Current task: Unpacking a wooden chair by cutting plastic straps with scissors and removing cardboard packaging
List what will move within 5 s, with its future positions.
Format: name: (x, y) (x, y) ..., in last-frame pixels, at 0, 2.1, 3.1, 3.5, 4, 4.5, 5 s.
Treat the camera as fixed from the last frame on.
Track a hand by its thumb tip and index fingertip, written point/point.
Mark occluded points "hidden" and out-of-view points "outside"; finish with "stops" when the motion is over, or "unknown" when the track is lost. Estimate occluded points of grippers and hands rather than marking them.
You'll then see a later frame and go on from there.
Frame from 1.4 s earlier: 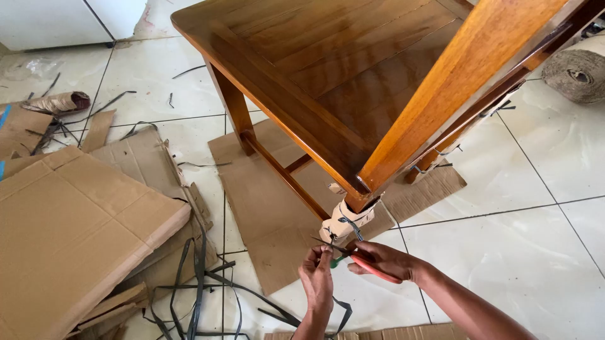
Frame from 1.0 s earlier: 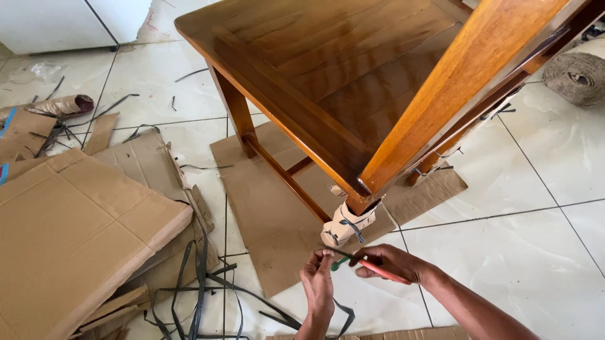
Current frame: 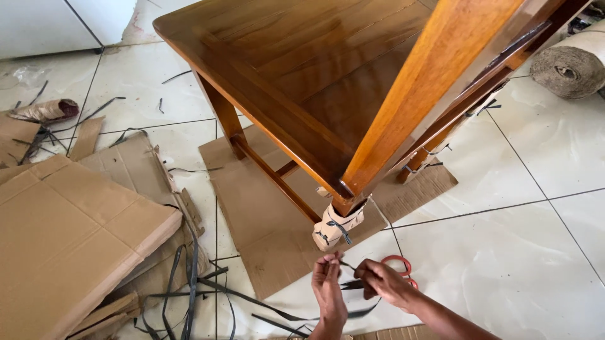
black plastic strap: (359, 307) (331, 264) (321, 299) (340, 303) (327, 287) (352, 279) (379, 299)
left hand: (336, 262)/(336, 258) (323, 252)/(316, 237) (334, 258)/(337, 261) (335, 261)/(340, 257) (342, 274)/(345, 263) (334, 257)/(338, 262) (329, 255)/(335, 257)
right hand: (361, 274)/(355, 280) (341, 231)/(340, 221) (341, 292)/(340, 293) (334, 258)/(338, 252) (346, 279)/(352, 281) (406, 328)/(409, 329) (343, 265)/(342, 255)

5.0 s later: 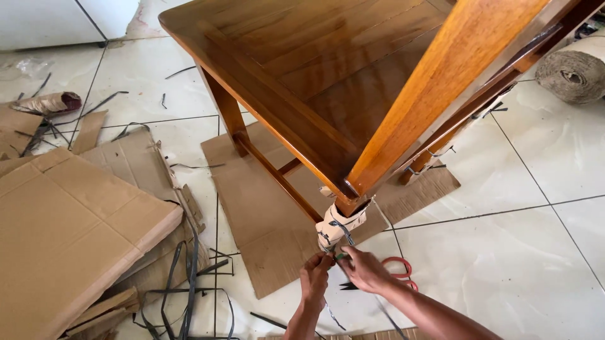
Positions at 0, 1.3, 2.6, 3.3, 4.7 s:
black plastic strap: (377, 300) (397, 265) (408, 259) (410, 268) (417, 278)
right hand: (342, 265)/(341, 255) (357, 264)/(355, 252) (334, 255)/(335, 253) (338, 260)/(341, 257) (350, 275)/(343, 270)

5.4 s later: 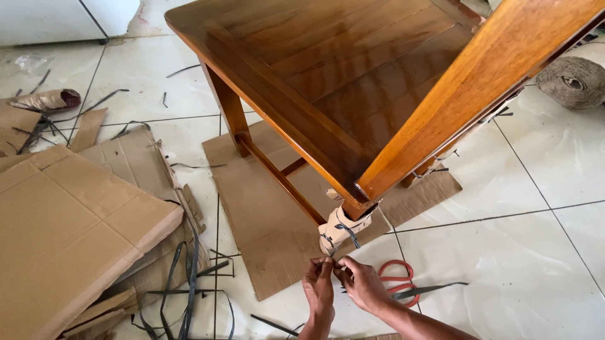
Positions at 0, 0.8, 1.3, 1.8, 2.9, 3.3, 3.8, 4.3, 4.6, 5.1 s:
black plastic strap: (408, 294) (409, 280) (414, 290) (417, 286) (417, 293) (421, 297) (414, 292) (375, 308) (326, 257) (406, 277)
left hand: (328, 262)/(333, 262) (314, 255)/(332, 257) (322, 257)/(331, 253) (332, 267)/(335, 253) (311, 240)/(311, 241) (312, 236)/(316, 249) (308, 235)/(313, 243) (318, 256)/(320, 251) (321, 258)/(325, 253) (322, 250)/(326, 253)
right hand: (340, 275)/(338, 271) (337, 257)/(339, 258) (336, 257)/(337, 258) (335, 264)/(335, 258) (343, 263)/(340, 261) (346, 266)/(340, 257) (336, 266)/(340, 270) (338, 262)/(328, 258) (329, 260)/(321, 248) (334, 260)/(328, 248)

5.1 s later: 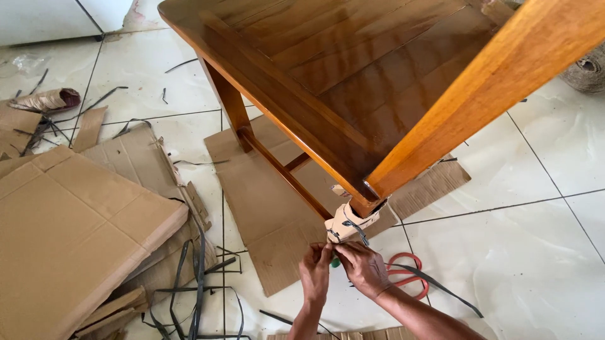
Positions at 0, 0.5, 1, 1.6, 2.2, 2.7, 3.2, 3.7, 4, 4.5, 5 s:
black plastic strap: (415, 271) (409, 282) (409, 278) (405, 289) (406, 294) (407, 296) (409, 299) (413, 303) (413, 300) (406, 308) (355, 313)
right hand: (341, 256)/(334, 244) (338, 251)/(344, 247) (343, 252)/(341, 246) (339, 255)/(339, 250) (338, 254)/(338, 250) (338, 256)/(338, 251) (342, 265)/(343, 264) (345, 268)/(348, 270) (344, 271)/(346, 272) (340, 279)/(341, 276) (357, 281)/(354, 281)

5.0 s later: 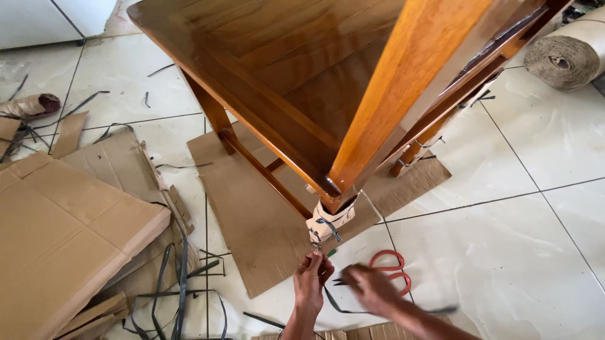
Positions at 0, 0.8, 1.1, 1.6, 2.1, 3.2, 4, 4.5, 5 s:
red-handled scissors: (384, 273) (364, 274) (362, 283) (347, 272) (347, 272) (402, 297) stops
glossy wooden chair: (329, 106) (329, 106) (329, 106) (329, 106) (329, 106) (329, 106) (278, 105) (339, 89) (369, 79)
black plastic strap: (345, 311) (362, 310) (361, 309) (359, 309) (358, 313) (341, 314) stops
flat brown cardboard sheet: (285, 209) (285, 209) (285, 209) (285, 209) (285, 209) (285, 209) (285, 209) (274, 206) (314, 212)
left hand: (317, 252)/(320, 257) (317, 254)/(318, 253) (314, 255)/(316, 252) (314, 256)/(316, 256) (310, 257)/(317, 257) (304, 248)/(310, 242) (251, 196)/(249, 165) (278, 186)/(265, 170) (320, 197)/(312, 188)
right hand: (347, 279)/(344, 279) (378, 285)/(377, 276) (363, 278)/(362, 284) (349, 274)/(347, 276) (346, 275)/(350, 274) (344, 241)/(349, 224) (281, 211)/(302, 188) (331, 194)/(342, 178) (417, 177)/(430, 168)

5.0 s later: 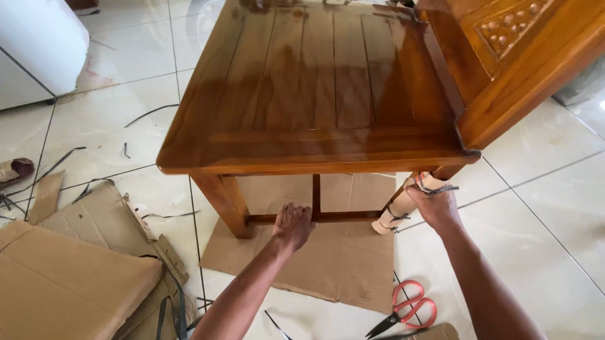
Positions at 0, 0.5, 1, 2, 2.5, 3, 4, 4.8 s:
glossy wooden chair: (345, 109) (351, 109) (348, 109) (223, 261) stops
left hand: (314, 222)/(306, 215) (288, 232)/(292, 217) (283, 227)/(280, 224) (249, 334)/(252, 322) outside outside outside outside
right hand: (403, 192)/(412, 181) (399, 201)/(420, 198) (405, 195)/(419, 201) (305, 293)/(304, 289) outside outside outside outside

